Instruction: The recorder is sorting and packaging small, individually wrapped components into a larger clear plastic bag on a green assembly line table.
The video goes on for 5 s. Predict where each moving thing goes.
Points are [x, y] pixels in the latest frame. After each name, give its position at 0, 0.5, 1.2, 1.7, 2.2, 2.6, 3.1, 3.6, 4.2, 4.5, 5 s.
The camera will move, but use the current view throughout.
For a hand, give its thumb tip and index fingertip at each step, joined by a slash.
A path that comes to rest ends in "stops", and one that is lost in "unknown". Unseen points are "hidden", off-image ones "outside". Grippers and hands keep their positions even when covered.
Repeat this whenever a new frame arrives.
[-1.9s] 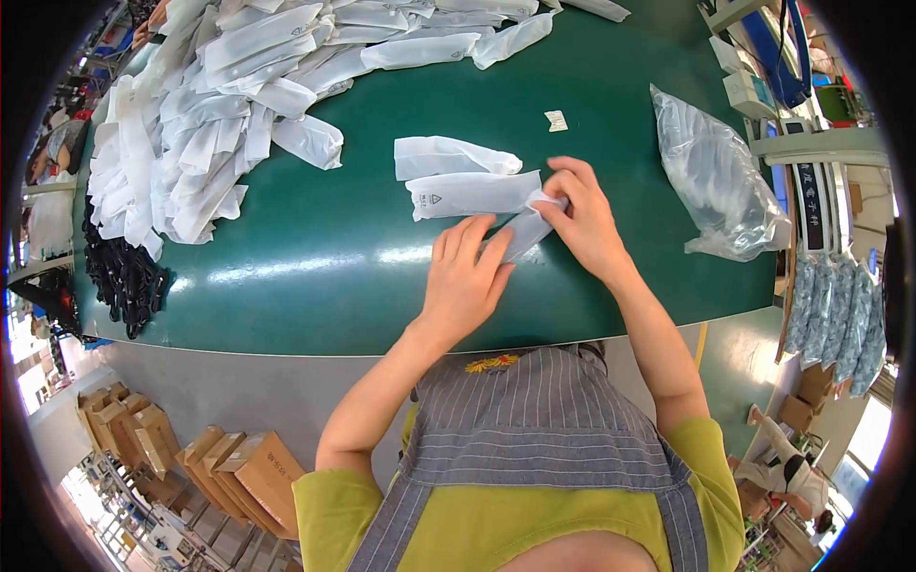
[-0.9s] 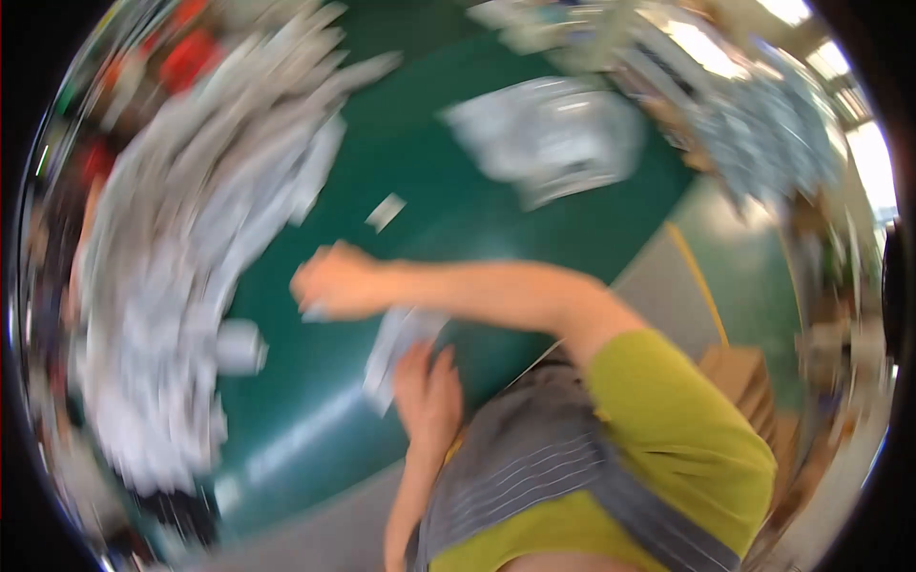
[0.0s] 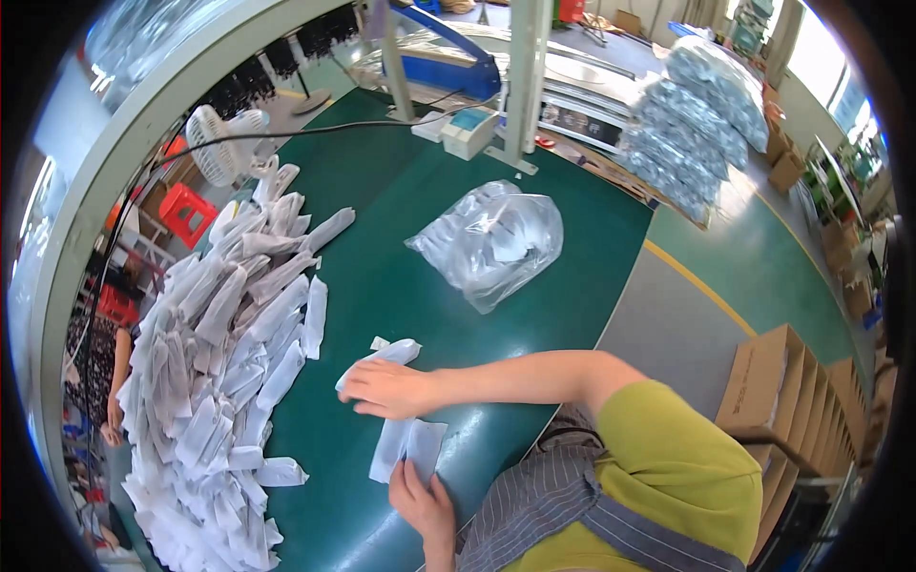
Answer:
white wrapped component: [379, 363] [371, 375] [371, 375] [364, 396] [398, 418] hidden hidden hidden hidden hidden hidden
white wrapped component: [391, 443] [391, 443] [378, 441] [430, 428] [420, 422] hidden hidden hidden hidden hidden hidden
white wrapped component: [422, 450] [409, 476] [438, 455] [446, 437] [437, 434] [436, 419] [468, 447] [455, 439] [439, 416] [434, 379] [474, 375]
white wrapped component: [315, 317] [315, 317] [315, 317] [315, 317] [328, 340] [414, 394] [445, 430] hidden hidden hidden hidden
white wrapped component: [281, 376] [281, 376] [281, 376] [281, 376] [281, 376] [283, 375] [392, 407] [415, 439] hidden hidden hidden
left hand: [432, 475]/[408, 460] [395, 491]/[394, 490] [449, 450]/[437, 437] [453, 440]/[430, 421] [451, 435]/[407, 412] [454, 430]/[412, 405] [477, 464]/[433, 430] [473, 452]/[425, 422] [464, 427]/[421, 409] [474, 406]/[422, 386] [453, 275]/[406, 253]
right hand: [366, 414]/[354, 405] [440, 456]/[417, 453] [411, 417]/[391, 414] [418, 384]/[397, 380] [360, 321]/[342, 320] [309, 367]/[308, 362] [409, 398]/[389, 384] [378, 424]/[372, 419] [417, 391]/[406, 390] [463, 398]/[461, 357] [496, 399]/[467, 350]

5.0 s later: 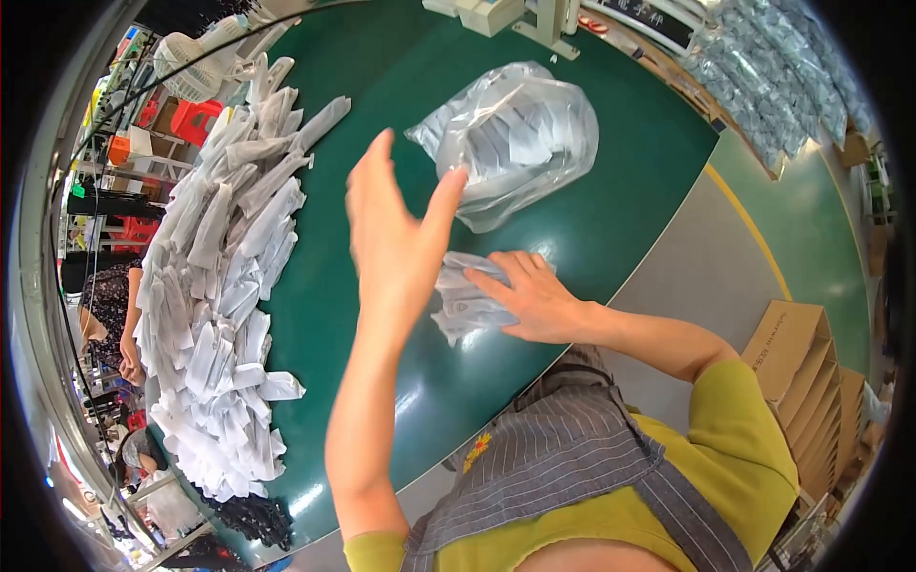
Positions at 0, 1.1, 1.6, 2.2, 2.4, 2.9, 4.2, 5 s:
large clear plastic bag: [510, 140] [481, 128] [469, 113] stops
heap of white wrapped components: hidden hidden [206, 210] [252, 210] [248, 192] [307, 285] [308, 266] [308, 266]
white wrapped component: hidden hidden hidden hidden hidden [373, 337] [373, 337] [433, 342]
white wrapped component: hidden hidden hidden hidden hidden hidden [410, 325] [430, 335]
left hand: [447, 183]/[388, 151] [510, 250]/[509, 213] [286, 292]/[269, 274] [225, 191]/[222, 196] [248, 191]/[240, 202] [291, 271]/[281, 267] [389, 388]/[381, 378] [457, 348]/[437, 325]
right hand: [504, 325]/[472, 267] [441, 129]/[440, 87] [342, 239]/[331, 240] [234, 158]/[237, 148] [260, 163]/[266, 154] [317, 230]/[310, 213] [406, 322]/[395, 306] [396, 292]/[384, 283]

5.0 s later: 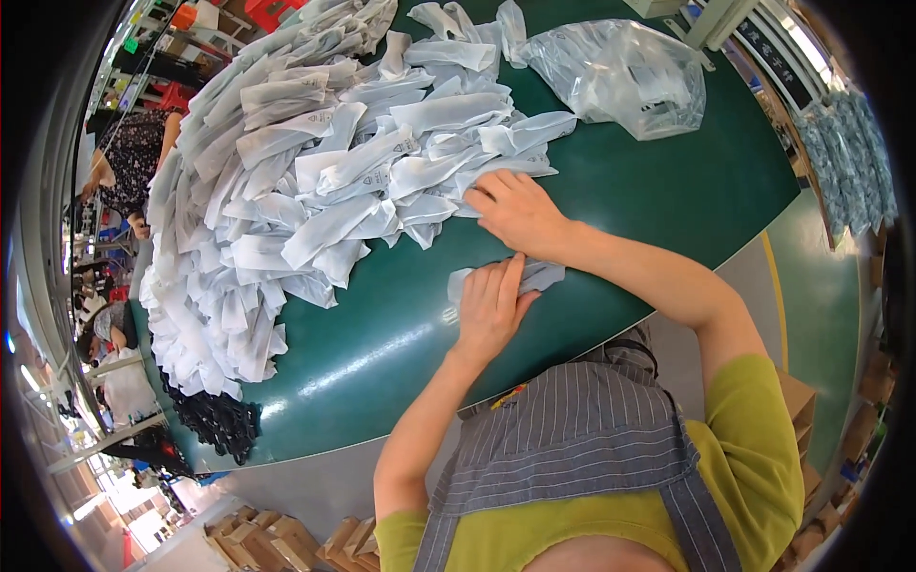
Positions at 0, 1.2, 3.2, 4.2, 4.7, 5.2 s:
large clear plastic bag: [620, 76] [620, 76] [623, 115] stops
white wrapped component: [504, 282] [556, 297] [657, 152] hidden hidden hidden
white wrapped component: [508, 272] [559, 279] hidden hidden hidden hidden
white wrapped component: [530, 133] [529, 237] hidden hidden hidden hidden
white wrapped component: hidden hidden hidden [497, 281] [493, 263] [508, 238]
white wrapped component: hidden hidden hidden [518, 200] [520, 208] [503, 211]
left hand: [530, 295]/[524, 264] [554, 318]/[546, 254] [541, 208]/[539, 163] [484, 297]/[483, 263] [463, 268]/[458, 257] [499, 259]/[511, 234]
right hand: [487, 215]/[479, 200] [573, 250]/[549, 230] [672, 179]/[678, 161] [493, 220]/[491, 186] [479, 206]/[479, 199] [542, 226]/[535, 209]

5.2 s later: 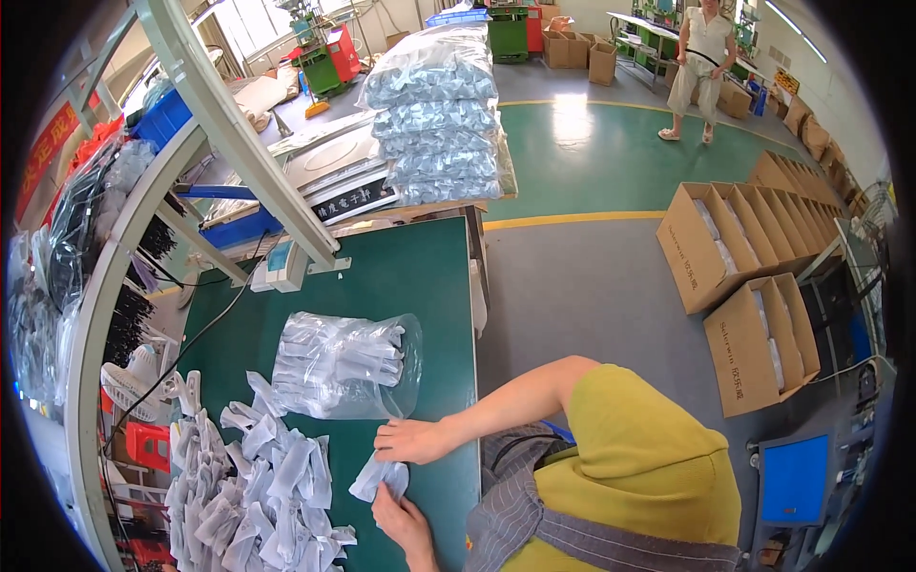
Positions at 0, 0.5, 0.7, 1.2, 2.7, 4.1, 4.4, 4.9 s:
white wrapped component: [392, 483] [390, 497] [390, 476] [399, 491] [395, 483] [411, 498] stops
white wrapped component: [372, 476] [376, 504] hidden hidden hidden hidden hidden hidden
left hand: [404, 497]/[388, 482] [407, 492]/[394, 482] [411, 472]/[385, 463] [414, 488]/[391, 481] [415, 482]/[385, 477] [422, 494]/[384, 487] [386, 495]/[382, 487] [381, 497]/[383, 489]
right hand: [399, 456]/[384, 455] [392, 485]/[383, 485] [370, 450]/[366, 447] [346, 470]/[340, 465] [337, 477]/[317, 479] [441, 494]/[393, 486] [433, 498]/[392, 497] [430, 497]/[391, 495]

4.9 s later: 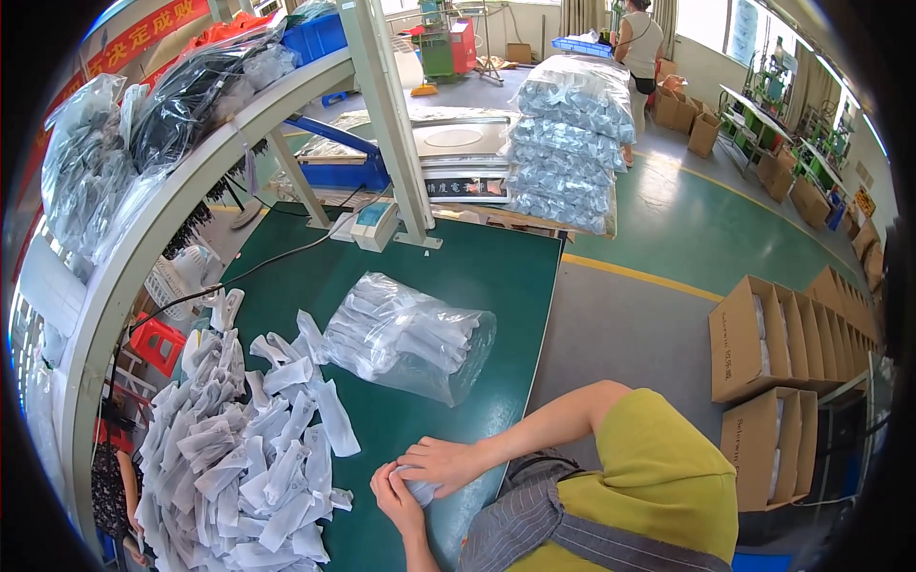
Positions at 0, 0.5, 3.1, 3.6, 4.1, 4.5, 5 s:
left hand: [391, 472]/[395, 465] [390, 472]/[394, 465] [391, 472]/[395, 466] [391, 472]/[395, 466] [391, 471]/[396, 465] [451, 483]/[402, 455] [451, 491]/[406, 463]
right hand: [437, 489]/[402, 474] [437, 490]/[401, 474] [435, 491]/[399, 473] [436, 491]/[398, 474] [434, 491]/[401, 472] [443, 491]/[406, 466] [363, 434]/[349, 436]

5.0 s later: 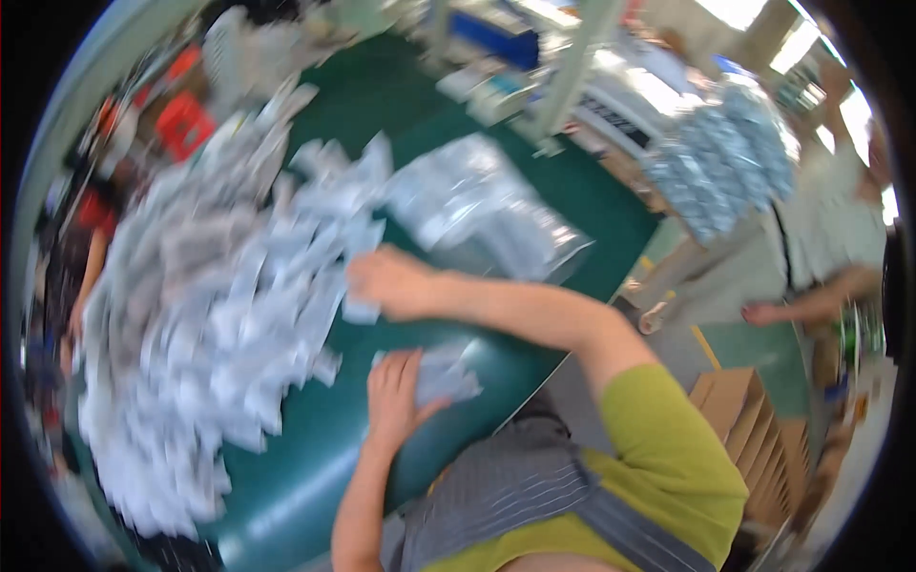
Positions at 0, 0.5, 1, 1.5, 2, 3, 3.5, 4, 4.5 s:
large clear plastic bag: [484, 212] [484, 212] [484, 212] [484, 212] [484, 212] [483, 222] [473, 236] stops
white wrapped component: [434, 375] [427, 378] [419, 375] [415, 368] [412, 385] hidden hidden hidden hidden
white wrapped component: [364, 279] [365, 279] [407, 356] hidden hidden hidden hidden hidden hidden
white wrapped component: hidden hidden hidden hidden hidden hidden [236, 374] [260, 352] [381, 411]
left hand: [444, 400]/[417, 351] [435, 405]/[405, 355] [431, 397]/[409, 346] [427, 387]/[401, 334] [398, 372]/[388, 342] [543, 305]/[546, 293] [276, 381]/[257, 356] [268, 380]/[249, 345] [383, 421]/[360, 394]
right hand: [380, 297]/[363, 293] [350, 301]/[342, 292] [380, 341]/[384, 327] [440, 396]/[408, 344] [428, 401]/[398, 359] [486, 280]/[490, 242] [497, 368]/[484, 367] [416, 400]/[407, 394] [386, 400]/[381, 391]

